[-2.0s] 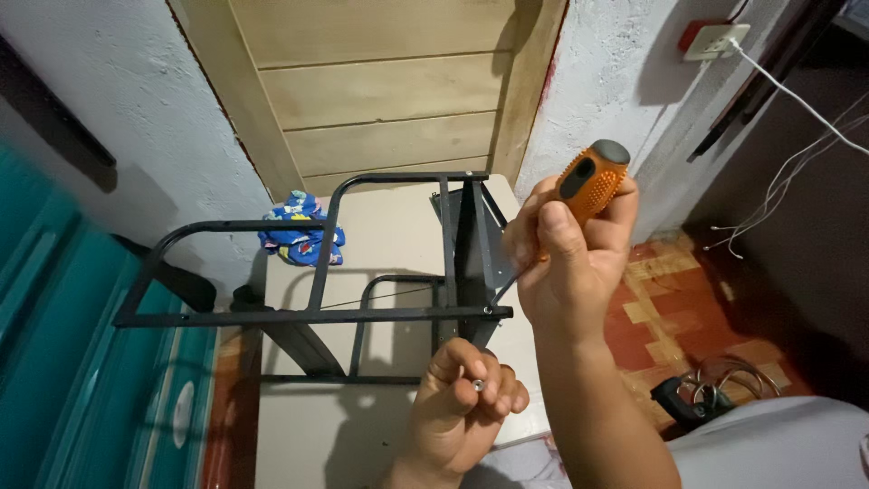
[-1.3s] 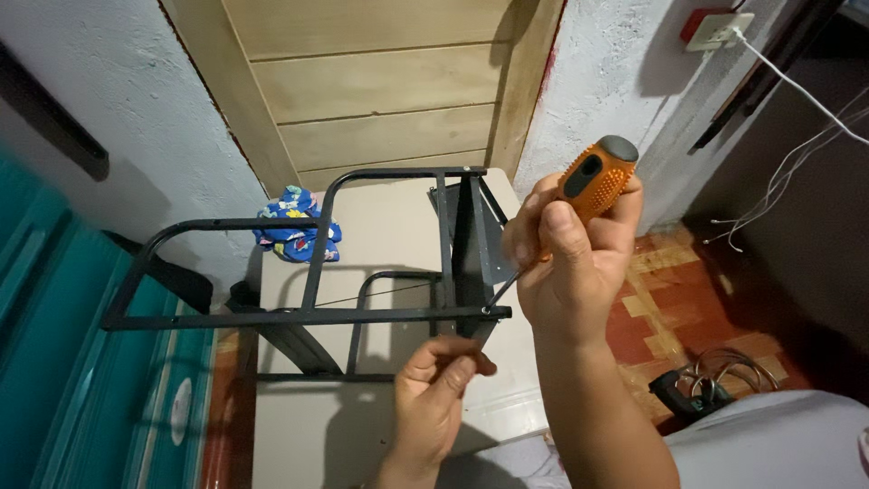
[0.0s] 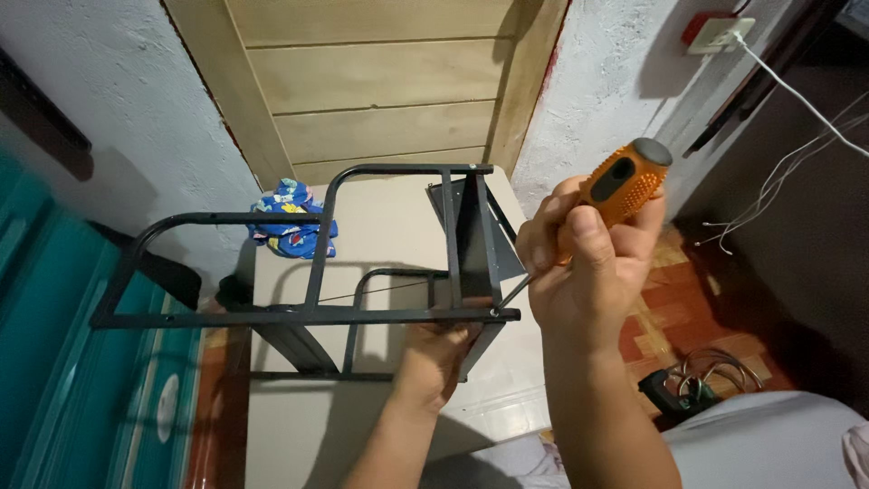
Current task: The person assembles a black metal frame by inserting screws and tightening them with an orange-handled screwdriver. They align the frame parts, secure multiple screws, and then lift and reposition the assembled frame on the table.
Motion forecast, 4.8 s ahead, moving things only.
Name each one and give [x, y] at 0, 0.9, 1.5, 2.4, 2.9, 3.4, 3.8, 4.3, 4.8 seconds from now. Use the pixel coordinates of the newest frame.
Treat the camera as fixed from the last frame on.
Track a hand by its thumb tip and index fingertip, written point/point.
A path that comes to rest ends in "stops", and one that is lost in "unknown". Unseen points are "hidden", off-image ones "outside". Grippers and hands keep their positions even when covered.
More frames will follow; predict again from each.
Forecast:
orange-handled screwdriver: [614, 194] [613, 196] [629, 199] [625, 217] [563, 209] [566, 204] [552, 207] [556, 205] [570, 213]
right hand: [583, 217]/[611, 187] [586, 220]/[608, 193] [594, 219]/[627, 193] [591, 230]/[627, 206] [568, 229]/[573, 184] [531, 222]/[595, 163] [549, 229]/[561, 181] [577, 212]/[555, 150] [581, 217]/[574, 152]

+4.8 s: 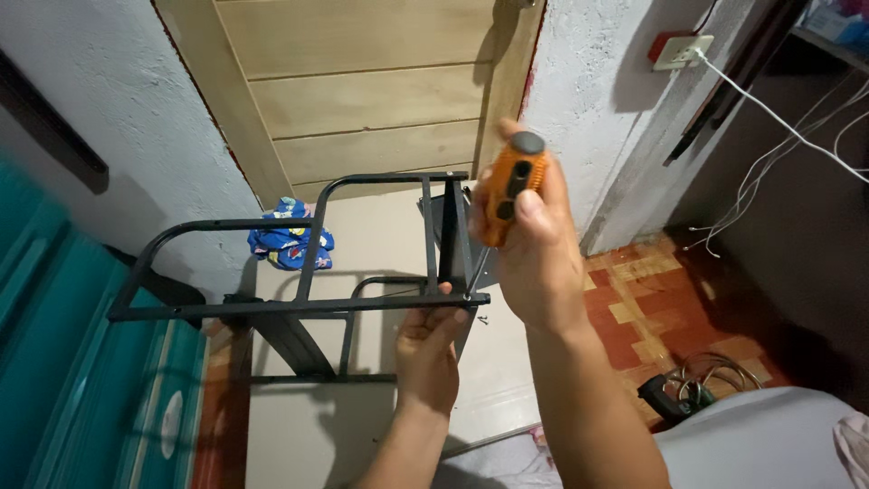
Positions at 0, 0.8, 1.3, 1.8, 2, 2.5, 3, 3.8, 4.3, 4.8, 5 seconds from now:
orange-handled screwdriver: [508, 190] [493, 185] [502, 180] [504, 183] [493, 182] [503, 167] [484, 172] [519, 176] [492, 170] [475, 176] [483, 164]
small silver screw: [468, 297] [468, 298] [467, 298] [466, 298] [466, 298] [465, 297] [465, 296] [463, 282] stops
left hand: [462, 316]/[445, 291] [463, 315]/[444, 287] [463, 314]/[444, 288] [461, 317]/[444, 291] [462, 315]/[443, 287] [459, 315]/[441, 308] [460, 319]/[452, 309] [458, 304]/[447, 300] [463, 301]/[453, 299] stops
right hand: [513, 191]/[509, 142] [488, 188]/[493, 156] [505, 178]/[500, 149] [517, 175]/[497, 133] [479, 185]/[494, 154] [510, 175]/[503, 130] [459, 201]/[488, 151] [519, 192]/[491, 165] [464, 203]/[503, 190] [479, 189]/[478, 163] [472, 186]/[498, 170]

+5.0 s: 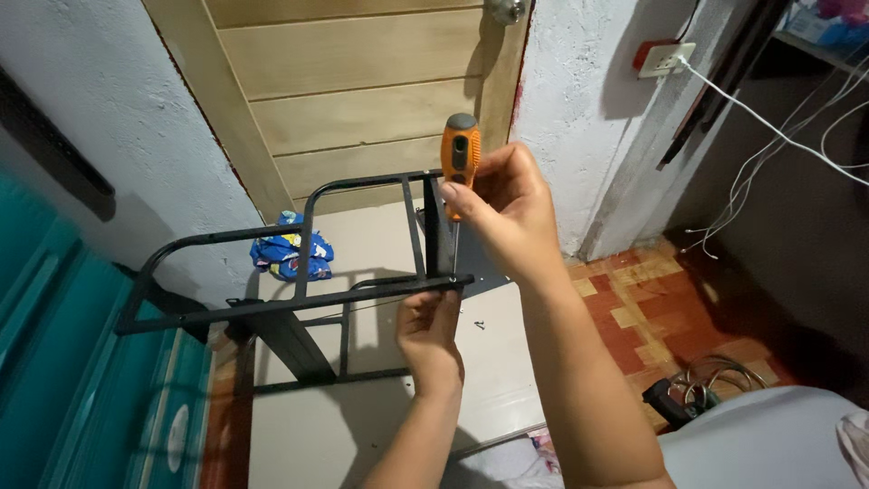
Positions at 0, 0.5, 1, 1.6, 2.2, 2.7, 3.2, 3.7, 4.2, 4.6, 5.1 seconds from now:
orange-handled screwdriver: [459, 166] [481, 163] [467, 165] [451, 172] [448, 170] [452, 176] [461, 172] [465, 171] [460, 181] [471, 183] [485, 174]
right hand: [449, 187]/[474, 171] [444, 187]/[462, 158] [437, 185]/[453, 153] [439, 199]/[446, 167] [441, 204]/[462, 151] [446, 211]/[447, 169] [440, 199]/[464, 174] [442, 203]/[475, 150] [440, 213]/[464, 193] [430, 202]/[472, 179] [447, 189]/[462, 143]

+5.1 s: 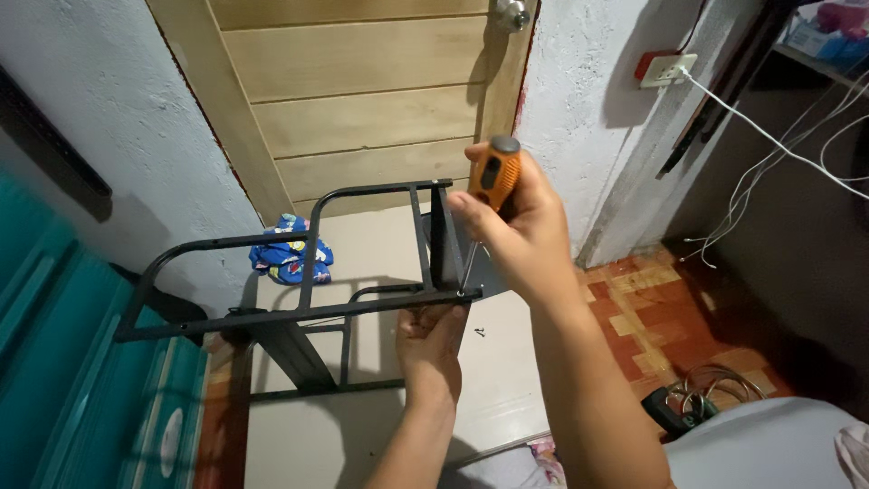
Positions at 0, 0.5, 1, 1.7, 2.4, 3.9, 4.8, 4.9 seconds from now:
orange-handled screwdriver: [492, 185] [472, 189] [480, 181] [463, 185] [467, 183] [477, 189] [461, 195] [465, 195]
left hand: [460, 309]/[439, 295] [455, 311]/[434, 301] [458, 312]/[437, 302] [456, 313]/[434, 300] [455, 312]/[445, 303] [460, 309]/[459, 305] stops
right hand: [453, 199]/[469, 154] [451, 207]/[469, 187] [444, 201]/[474, 172] [447, 216]/[467, 197] [447, 211]/[474, 195] [454, 214]/[458, 173] [447, 236]/[448, 218] [447, 240]/[446, 221]

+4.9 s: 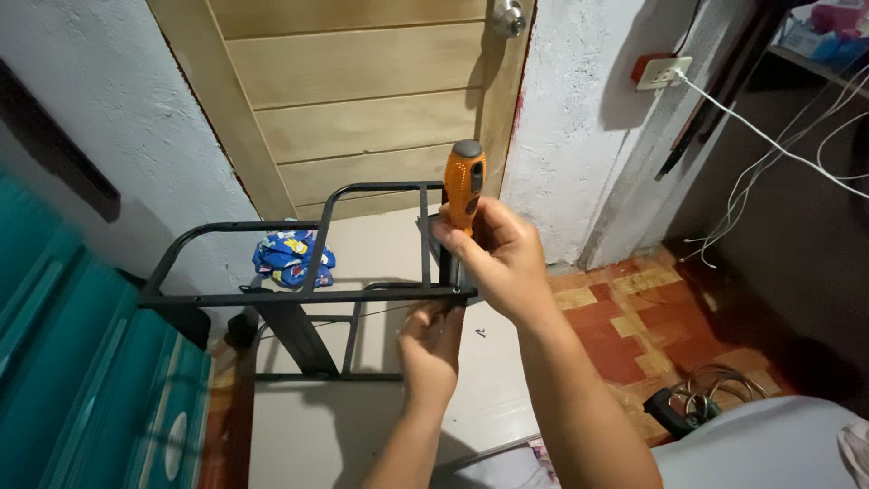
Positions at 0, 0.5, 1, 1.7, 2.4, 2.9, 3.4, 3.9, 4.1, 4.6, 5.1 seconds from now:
left hand: [460, 309]/[454, 297] [450, 316]/[447, 304] [460, 235]/[413, 184] [489, 182]/[461, 120] [504, 152]/[488, 146] [489, 170]/[486, 164] [482, 165]/[481, 158] [501, 144]/[497, 162] [492, 144]/[491, 168] [478, 142]/[495, 120] [491, 133]/[488, 167]
right hand: [447, 234]/[445, 215] [448, 241]/[447, 222] [446, 246]/[441, 232] [438, 304]/[474, 243] [433, 305]/[458, 273] [442, 309]/[462, 263] [441, 305]/[473, 257] [448, 304]/[469, 263] stops

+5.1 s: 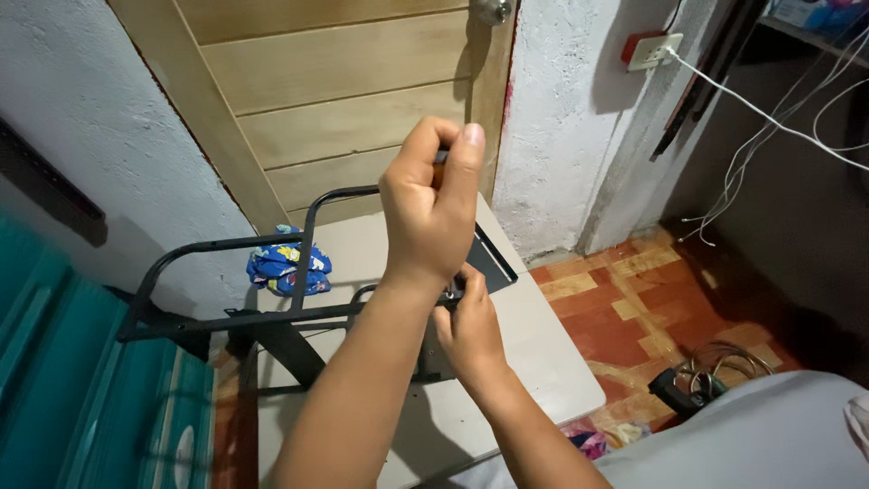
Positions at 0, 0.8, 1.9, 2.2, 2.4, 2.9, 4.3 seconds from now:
left hand: [469, 132]/[468, 167] [481, 131]/[481, 165] [476, 115]/[481, 166] [465, 117]/[465, 177] [465, 122]/[459, 175] [471, 130]/[486, 142] [467, 127]/[472, 163]

